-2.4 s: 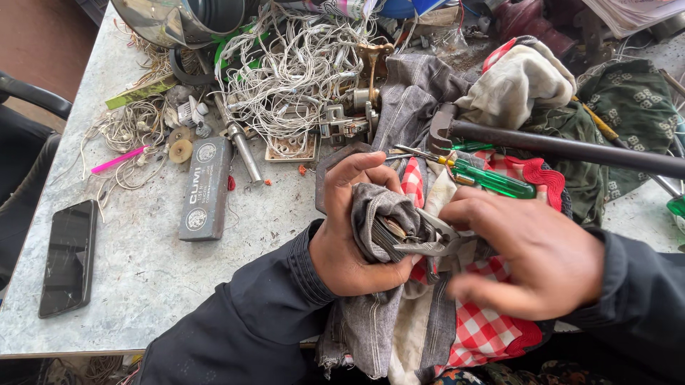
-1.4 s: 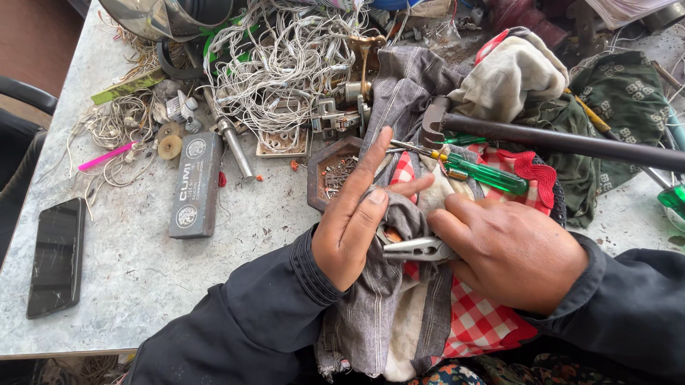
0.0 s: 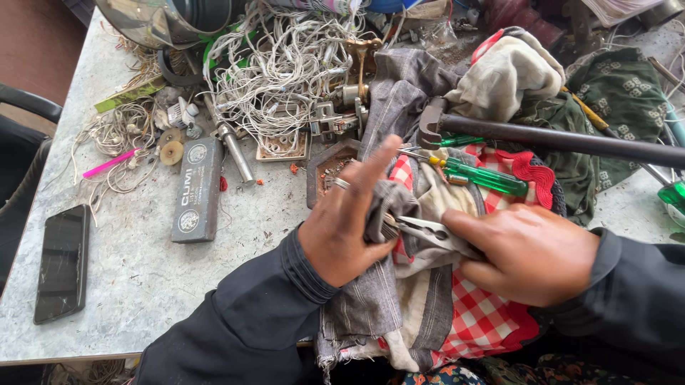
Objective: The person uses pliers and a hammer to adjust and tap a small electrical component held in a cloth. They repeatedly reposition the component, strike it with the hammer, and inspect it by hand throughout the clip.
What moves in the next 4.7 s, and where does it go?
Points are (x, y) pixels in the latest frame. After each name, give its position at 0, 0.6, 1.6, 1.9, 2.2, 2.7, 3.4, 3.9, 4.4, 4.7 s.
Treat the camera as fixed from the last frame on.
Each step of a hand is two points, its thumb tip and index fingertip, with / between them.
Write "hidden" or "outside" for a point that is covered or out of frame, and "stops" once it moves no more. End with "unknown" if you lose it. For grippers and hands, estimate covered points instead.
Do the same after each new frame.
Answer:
metal long-nose pliers: (444, 236) (434, 228) (440, 206) (452, 225) (471, 258) (448, 285) (439, 263) (429, 248) (436, 243) (419, 254)
small transformer with copper coil: (390, 225) (379, 208) (397, 201) (404, 227) (405, 260) (388, 271) (389, 244) (372, 228) (383, 231) (384, 222)
grey striped cloth: (369, 276) (363, 271) (372, 273) (370, 286) (370, 305) (357, 317) (374, 289) (369, 264) (364, 273) (377, 261)
left hand: (403, 243)/(389, 141) (399, 233)/(396, 144) (403, 223)/(398, 150) (415, 249)/(417, 208) (420, 315)/(418, 242) (407, 312)/(414, 246) (391, 187)/(409, 194) (349, 162)/(384, 177) (382, 175)/(433, 203) (397, 156)/(423, 183)
right hand: (470, 270)/(448, 224) (448, 262)/(435, 212) (463, 230)/(435, 183) (474, 244)/(450, 210) (495, 276)/(462, 257) (470, 290)/(468, 335) (447, 282)/(426, 258) (443, 261)/(432, 294) (436, 264)/(444, 266) (424, 274)/(425, 244)

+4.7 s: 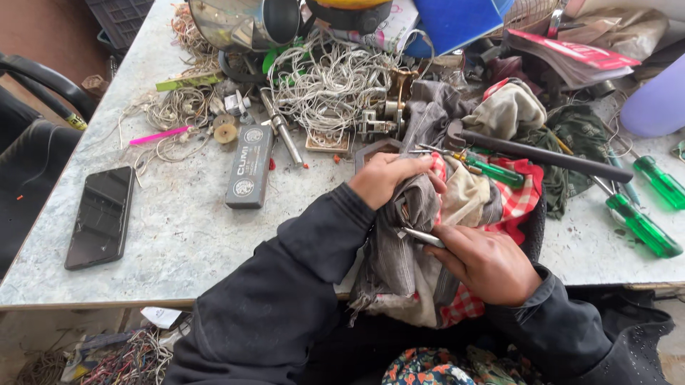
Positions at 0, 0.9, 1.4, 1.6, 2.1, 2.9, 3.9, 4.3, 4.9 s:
metal long-nose pliers: (430, 240) (444, 238) (422, 260) (425, 270) (442, 258) (445, 216) (425, 212) (424, 212) (418, 197)
small transformer with copper coil: (405, 212) (440, 207) (416, 206) (414, 215) (418, 195) (413, 178) (414, 183) (408, 182) (405, 178)
grey striped cloth: (396, 244) (414, 241) (402, 231) (402, 238) (403, 235) (402, 227) (405, 241) (400, 245) (398, 240)
left hand: (423, 160)/(438, 185) (417, 161)/(454, 181) (384, 157)/(414, 163) (374, 173)/(417, 170) (408, 161)/(422, 165) (411, 162)/(401, 147) (382, 153)/(413, 154) (373, 148)/(411, 148) (372, 150)/(416, 165)
right hand: (433, 256)/(436, 232) (450, 255)/(451, 257) (442, 256)/(425, 297) (442, 265)/(442, 314) (442, 278)/(443, 231) (451, 255)/(455, 202) (432, 254)/(439, 204) (426, 257)/(436, 210) (419, 238)/(431, 200)

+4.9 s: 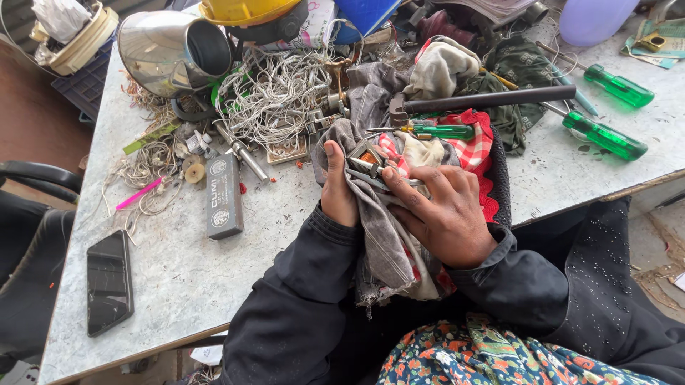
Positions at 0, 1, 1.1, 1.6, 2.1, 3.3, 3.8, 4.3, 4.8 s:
metal long-nose pliers: (377, 173) (369, 181) (368, 179) (370, 169) (346, 167) (374, 172) (394, 155) (376, 171) (382, 171)
small transformer with copper coil: (367, 159) (351, 155) (349, 153) (345, 151) (324, 150) (348, 150) (379, 132) (352, 153) (368, 153)
grey striped cloth: (379, 219) (373, 223) (371, 222) (370, 217) (362, 218) (344, 208) (363, 195) (337, 196) (369, 213)
left hand: (326, 143)/(376, 143) (311, 146)/(346, 145) (310, 143)/(344, 143) (303, 140)/(353, 147) (277, 138)/(318, 136) (275, 138)/(325, 125) (340, 163)/(347, 125) (307, 142)/(294, 120) (384, 182)/(343, 120)
right hand: (392, 212)/(386, 173) (387, 220)/(375, 196) (381, 217)/(376, 186) (379, 187)/(378, 145) (361, 184)/(366, 171) (371, 190)/(367, 201) (391, 172)/(379, 180) (382, 191)/(370, 206) (386, 193)/(370, 197)

